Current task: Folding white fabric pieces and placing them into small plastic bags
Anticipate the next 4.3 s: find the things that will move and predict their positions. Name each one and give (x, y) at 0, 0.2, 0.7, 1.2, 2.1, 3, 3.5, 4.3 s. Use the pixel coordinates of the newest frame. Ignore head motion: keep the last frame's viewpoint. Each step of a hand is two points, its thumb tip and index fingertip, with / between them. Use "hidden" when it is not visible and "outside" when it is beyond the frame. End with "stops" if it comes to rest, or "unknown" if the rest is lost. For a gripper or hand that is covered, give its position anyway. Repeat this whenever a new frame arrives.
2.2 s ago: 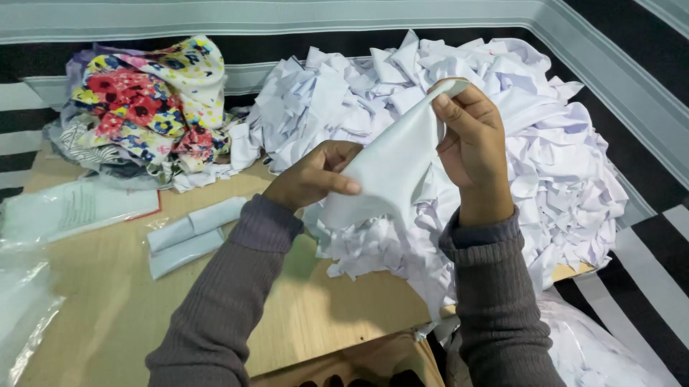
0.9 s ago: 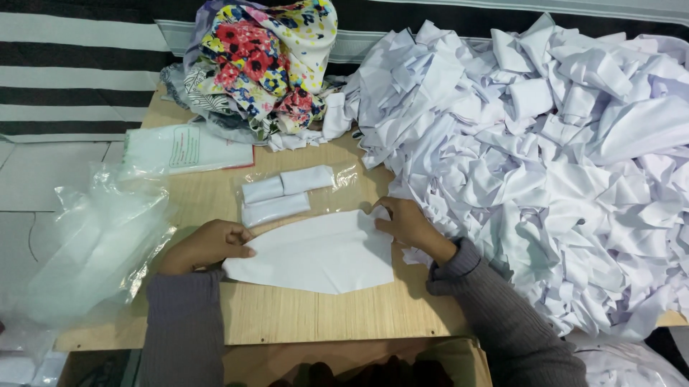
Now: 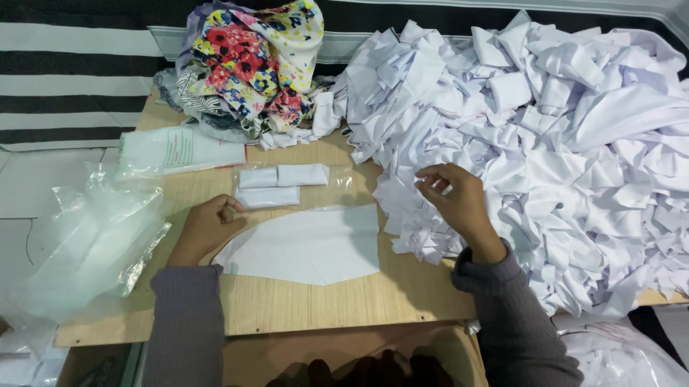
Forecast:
narrow white fabric strip: hidden (423, 212) (411, 210) (424, 196) (378, 217) (339, 240) (323, 237) (307, 243)
left hand: (242, 223)/(241, 213) (279, 214)/(277, 204) (404, 235)/(400, 189) (408, 209)/(405, 212) (395, 193)/(383, 176) (262, 249)/(262, 239) (271, 243)/(268, 227) (247, 224)/(243, 220)
right hand: (418, 186)/(418, 173) (417, 217)/(427, 195) (420, 212)/(419, 202) (447, 192)/(448, 185) (363, 236)/(363, 239) (410, 238)/(403, 224) (357, 219)/(356, 211) (329, 211)/(333, 206)

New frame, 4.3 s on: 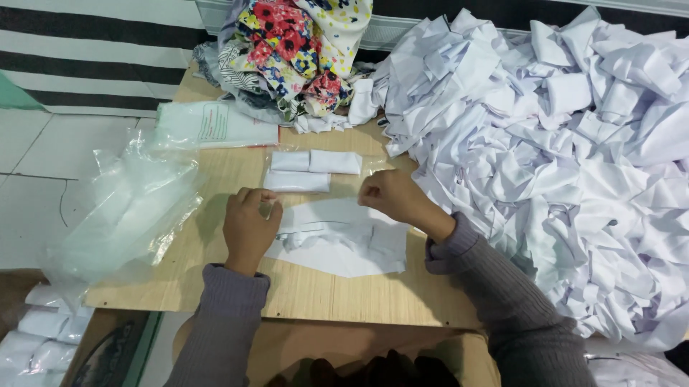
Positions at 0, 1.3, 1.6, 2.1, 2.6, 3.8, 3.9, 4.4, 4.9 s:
wide white fabric piece: (336, 249) (336, 249) (336, 249) (336, 249) (336, 249) (339, 234) stops
left hand: (276, 207)/(272, 202) (302, 209)/(299, 194) (324, 241)/(319, 224) (310, 231)/(311, 223) (299, 225)/(308, 216) (307, 209)/(304, 203) (305, 212)/(305, 200) (298, 210)/(302, 199) (280, 219)/(273, 216)
right hand: (359, 202)/(363, 197) (375, 244)/(380, 229) (373, 252)/(378, 243) (372, 222)/(376, 218) (371, 227)/(370, 220) (380, 201)/(382, 192) (380, 202)/(379, 192) (388, 200)/(384, 193) (385, 190)/(386, 184)

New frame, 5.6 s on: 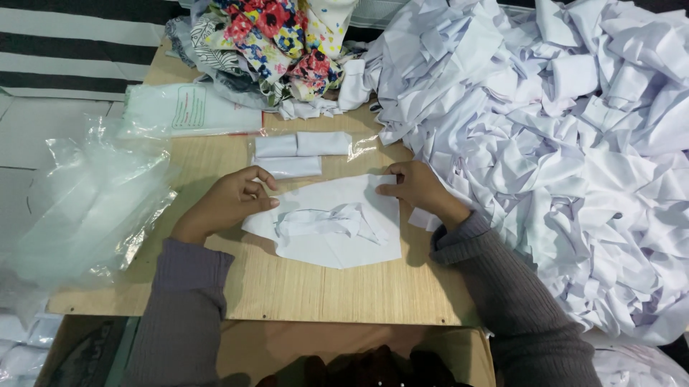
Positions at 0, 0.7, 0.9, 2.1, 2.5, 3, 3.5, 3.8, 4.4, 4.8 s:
wide white fabric piece: (332, 228) (358, 230) (359, 230) (342, 222) (330, 230) (328, 227) (321, 224) (322, 220) stops
left hand: (273, 202)/(274, 190) (359, 210)/(360, 199) (362, 214)/(361, 206) (327, 209)/(322, 203) (330, 224)/(317, 195) (310, 218)/(310, 196) (305, 215)/(307, 196) (302, 205)/(301, 187) (305, 188)/(302, 183) (304, 182)/(299, 182)
right hand: (378, 189)/(382, 182) (378, 191)/(382, 183) (377, 190)/(382, 183) (350, 195)/(357, 189) (320, 198)/(327, 192) (326, 212)/(326, 202) (330, 241)/(326, 230) (331, 254)/(330, 239) (327, 263)/(329, 260) (334, 269)/(323, 256)

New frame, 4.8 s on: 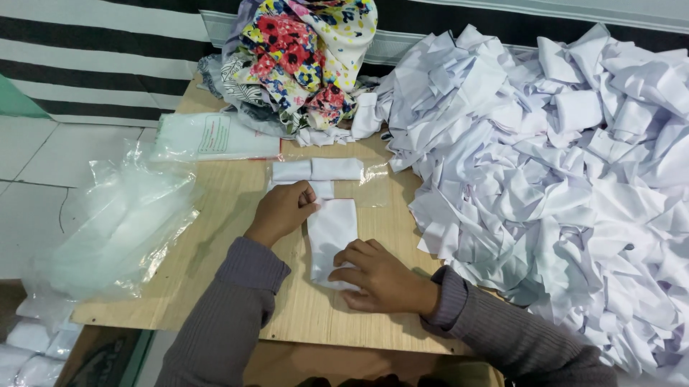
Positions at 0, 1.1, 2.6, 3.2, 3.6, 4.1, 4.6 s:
left hand: (316, 205)/(311, 205) (321, 264)/(328, 255) (322, 248)/(323, 239) (329, 258)/(328, 245) (334, 254)/(328, 240) (329, 231)/(325, 222) (327, 226)/(324, 216)
right hand: (341, 290)/(332, 277) (349, 276)/(344, 274) (348, 259)/(339, 250) (354, 252)/(345, 245) (361, 240)/(353, 228) (358, 229)/(358, 215) (354, 231)/(358, 212)

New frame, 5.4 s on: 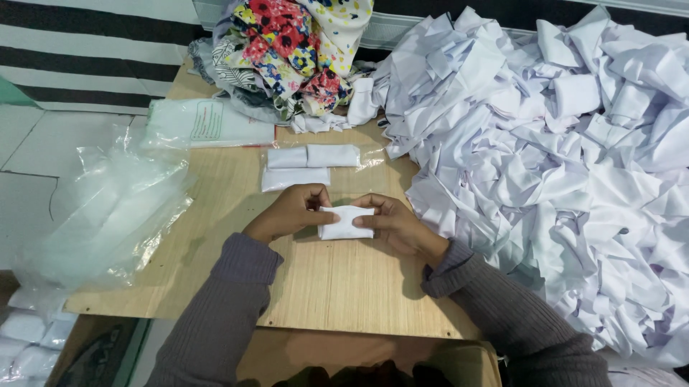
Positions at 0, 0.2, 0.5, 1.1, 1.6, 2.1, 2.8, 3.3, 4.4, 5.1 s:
wide white fabric piece: (346, 223) (349, 218) (377, 178) (385, 175) (374, 186) (368, 207) (369, 212) (365, 207) (355, 225) (354, 228)
small clear plastic bag of folded white fabric: (313, 167) (313, 167) (314, 164) (298, 174) (298, 179) (298, 177) (308, 186) (309, 191) (313, 199) (309, 196)
left hand: (337, 220)/(328, 214) (338, 209)/(334, 199) (325, 193)/(327, 175) (331, 197)/(321, 199) (343, 211)/(339, 211) (337, 190)/(330, 192) (369, 205)/(359, 209) (377, 218)/(364, 215) (367, 217)/(361, 218) (346, 212)/(348, 186)
right hand: (354, 222)/(349, 207) (357, 217)/(350, 201) (384, 183)/(382, 166) (389, 176)/(390, 162) (379, 188)/(375, 173) (373, 206)/(367, 195) (361, 208)/(354, 201) (368, 206)/(352, 191) (367, 227)/(372, 234) (355, 226)/(343, 200)

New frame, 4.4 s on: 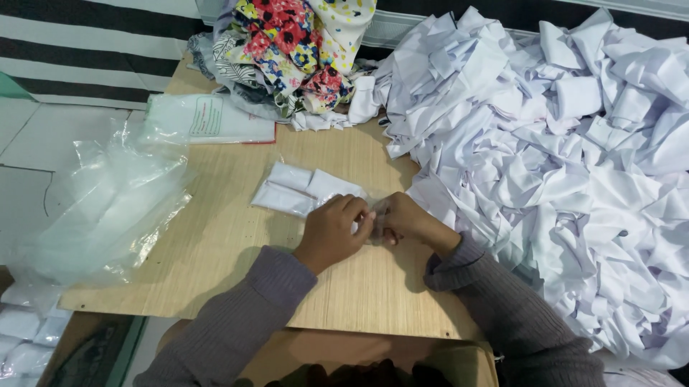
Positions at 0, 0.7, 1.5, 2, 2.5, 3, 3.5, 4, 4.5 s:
small clear plastic bag of folded white fabric: (314, 197) (310, 193) (340, 211) (375, 196) (360, 218) (333, 245) (225, 298) outside outside
left hand: (368, 215)/(363, 216) (346, 210)/(349, 184) (371, 213)/(368, 173) (385, 161)/(363, 165) (350, 164)/(332, 185) (305, 187)/(284, 162) (198, 292)/(176, 262) outside outside
right hand: (368, 225)/(373, 233) (355, 225)/(344, 198) (374, 201)/(378, 194) (419, 169)/(417, 160) (391, 203)/(400, 160) (361, 223)/(359, 208) (184, 258)/(192, 258) outside outside

